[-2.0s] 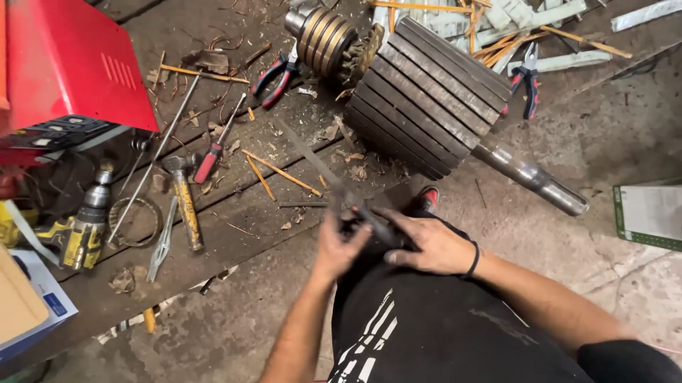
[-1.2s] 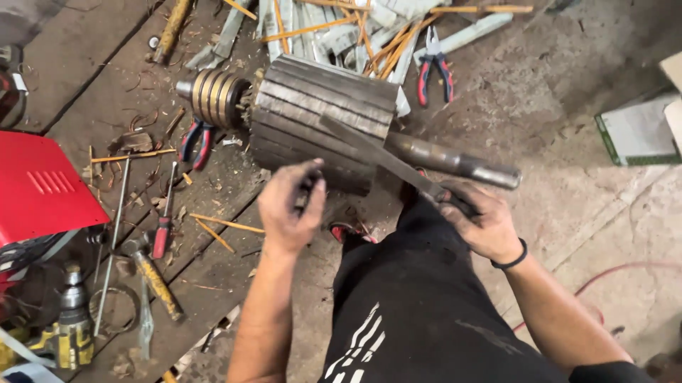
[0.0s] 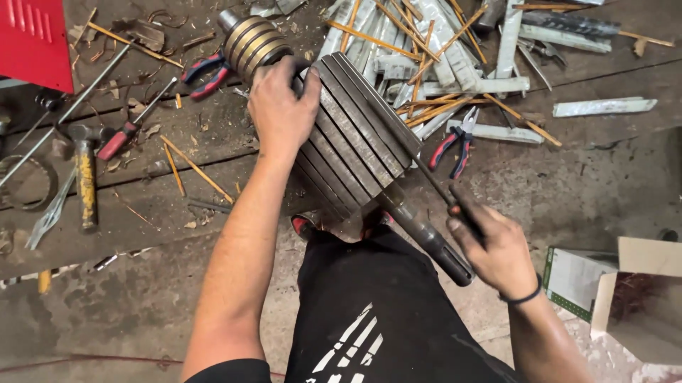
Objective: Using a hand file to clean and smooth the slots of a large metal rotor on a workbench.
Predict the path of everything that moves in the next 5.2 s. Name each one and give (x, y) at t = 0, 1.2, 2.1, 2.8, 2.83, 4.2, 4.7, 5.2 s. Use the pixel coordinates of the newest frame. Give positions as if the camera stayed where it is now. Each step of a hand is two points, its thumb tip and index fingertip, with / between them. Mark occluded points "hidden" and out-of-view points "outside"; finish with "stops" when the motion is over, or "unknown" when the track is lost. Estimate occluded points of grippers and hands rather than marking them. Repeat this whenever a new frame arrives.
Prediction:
flat metal file with black handle: (426, 173) (394, 141) (381, 130) (387, 137) (385, 132) (438, 202) (426, 190) (424, 194)
left hand: (312, 69)/(304, 69) (316, 73)/(295, 54) (310, 75)/(296, 60) (312, 69)/(307, 66) (312, 72)/(305, 69) (310, 78)/(298, 71) (306, 78)/(303, 71) (310, 79)/(305, 69)
right hand: (452, 224)/(453, 187) (426, 185)/(410, 151) (409, 170)/(396, 137) (413, 172)/(398, 134) (414, 176)/(401, 140) (467, 251)/(458, 216) (461, 236)/(450, 200) (440, 253)/(440, 202)

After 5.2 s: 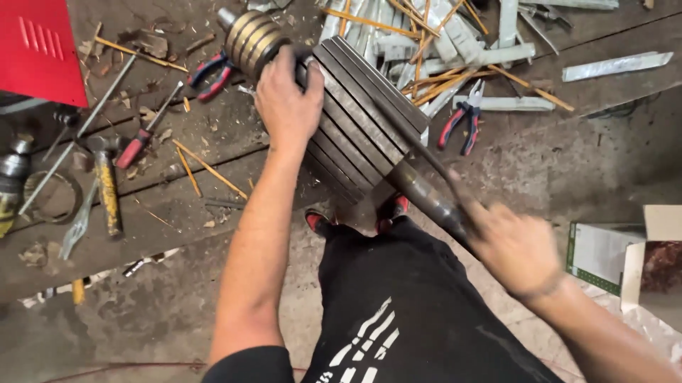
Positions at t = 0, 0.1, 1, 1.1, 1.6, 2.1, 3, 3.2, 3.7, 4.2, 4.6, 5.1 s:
flat metal file with black handle: (435, 166) (450, 186) (515, 165) (513, 157) (498, 116) (498, 115) (506, 117) stops
red-handled screwdriver: (148, 129) (148, 129) (148, 129) (148, 129) (148, 129) (148, 129) (331, 222) (407, 227) (425, 215) (424, 204) (413, 183) (420, 195)
left hand: (311, 64)/(305, 55) (309, 67)/(304, 57) (317, 57)/(302, 51) (317, 59)/(304, 53) (307, 63)/(307, 52) (225, 102)/(214, 85) (377, 234)/(373, 205) (412, 218)/(403, 192) (396, 121)/(393, 116) (385, 125)/(384, 120) (378, 125)/(379, 120) (380, 120)/(379, 116)
right hand: (457, 226)/(452, 175) (485, 238)/(475, 201) (514, 210)/(521, 192) (512, 200)/(518, 183) (501, 151)/(508, 140) (521, 165)/(524, 151) (390, 248)/(392, 195) (431, 248)/(433, 212) (448, 237)/(454, 214) (435, 221)/(446, 197) (427, 200)/(432, 180) (433, 209)/(434, 193)

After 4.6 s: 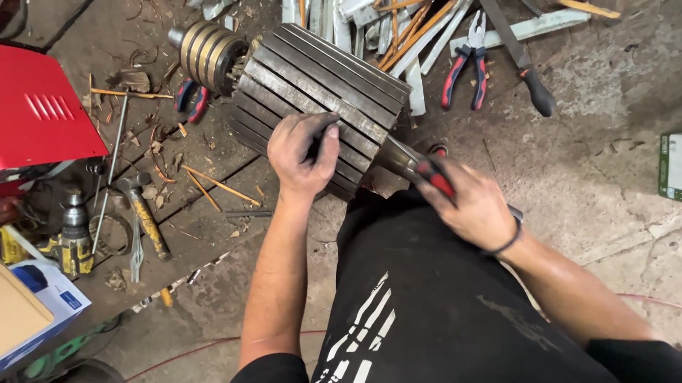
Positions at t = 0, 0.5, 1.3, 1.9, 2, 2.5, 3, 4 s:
red-handled screwdriver: (417, 161) (426, 172) (416, 158) (423, 166) (422, 162) stops
left hand: (336, 128)/(337, 120) (334, 124)/(336, 118) (333, 128)/(332, 123) (330, 128)/(332, 123) (329, 127)/(332, 122) (324, 124)/(326, 119) (325, 126)/(329, 120) (347, 116)/(342, 99)
right hand: (422, 187)/(426, 162) (433, 195)/(433, 175) (422, 177)/(419, 160) (433, 180)/(422, 164) (430, 180)/(424, 165) (434, 179)/(428, 166) (439, 172)/(421, 173) (429, 183)/(428, 160)

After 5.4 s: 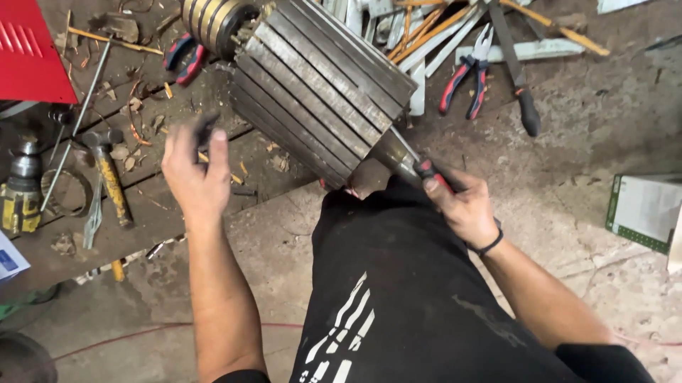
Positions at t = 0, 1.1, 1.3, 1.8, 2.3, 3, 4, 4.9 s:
flat metal file with black handle: (515, 70) (515, 70) (515, 70) (511, 64) (387, 118) (357, 118) (368, 139) (383, 136)
red-handled screwdriver: (418, 161) (570, 140) (608, 63) (552, 7) stops
large slotted metal rotor: (323, 91) (330, 91) (331, 94) (321, 101) (311, 101) (306, 98) (313, 102) (320, 95)
left hand: (222, 128)/(215, 113) (276, 68)/(277, 60) (278, 66)/(284, 61) (273, 79)/(276, 65) (254, 76)/(237, 48) (248, 80)/(241, 48) (249, 77)/(237, 51) (250, 73)/(237, 48)
right hand: (426, 173)/(428, 183) (568, 159)/(569, 161) (593, 90)/(636, 61) (514, 104)/(525, 93) (441, 168)/(442, 127) (407, 163)/(385, 128) (420, 186)/(396, 150) (438, 191)/(417, 156)

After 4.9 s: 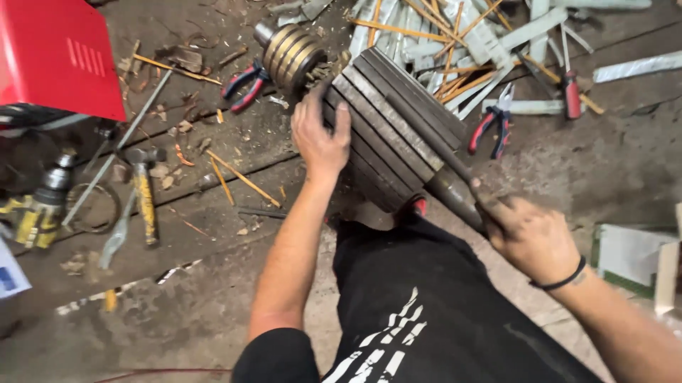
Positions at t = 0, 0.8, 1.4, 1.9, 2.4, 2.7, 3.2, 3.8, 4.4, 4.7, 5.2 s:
flat metal file with black handle: (453, 165) (458, 176) (441, 156) (419, 141) (445, 159) (422, 133) (430, 137) (448, 192) (441, 177) (408, 139) (440, 175)
right hand: (490, 218)/(475, 185) (492, 234)/(485, 212) (465, 204)/(453, 174) (445, 194)/(436, 163) (480, 217)/(465, 175) (441, 182)/(437, 146) (449, 179)/(441, 155) (479, 239)/(474, 209) (477, 229)/(466, 192) (433, 191)/(428, 151) (476, 228)/(465, 189)

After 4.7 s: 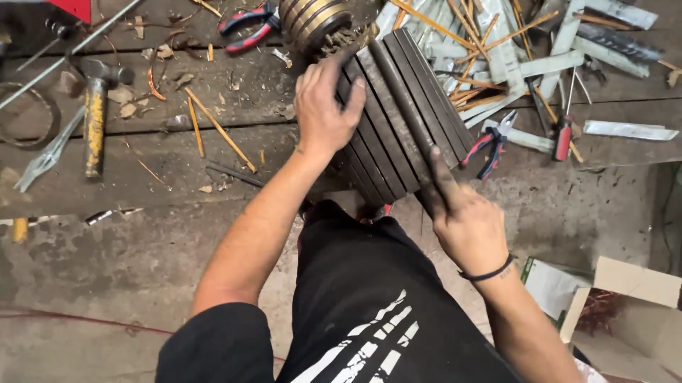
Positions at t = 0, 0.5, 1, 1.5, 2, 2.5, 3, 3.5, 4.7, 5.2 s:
flat metal file with black handle: (420, 132) (443, 178) (434, 176) (415, 134) (430, 166) (444, 193) (430, 161) (412, 132) (455, 202) (423, 179)
right hand: (429, 193)/(435, 150) (461, 239)/(462, 199) (450, 239)/(453, 195) (429, 194)/(430, 149) (450, 232)/(448, 182) (460, 255)/(465, 211) (448, 232)/(452, 181) (424, 196)/(429, 144) (473, 266)/(482, 228) (433, 232)/(438, 196)

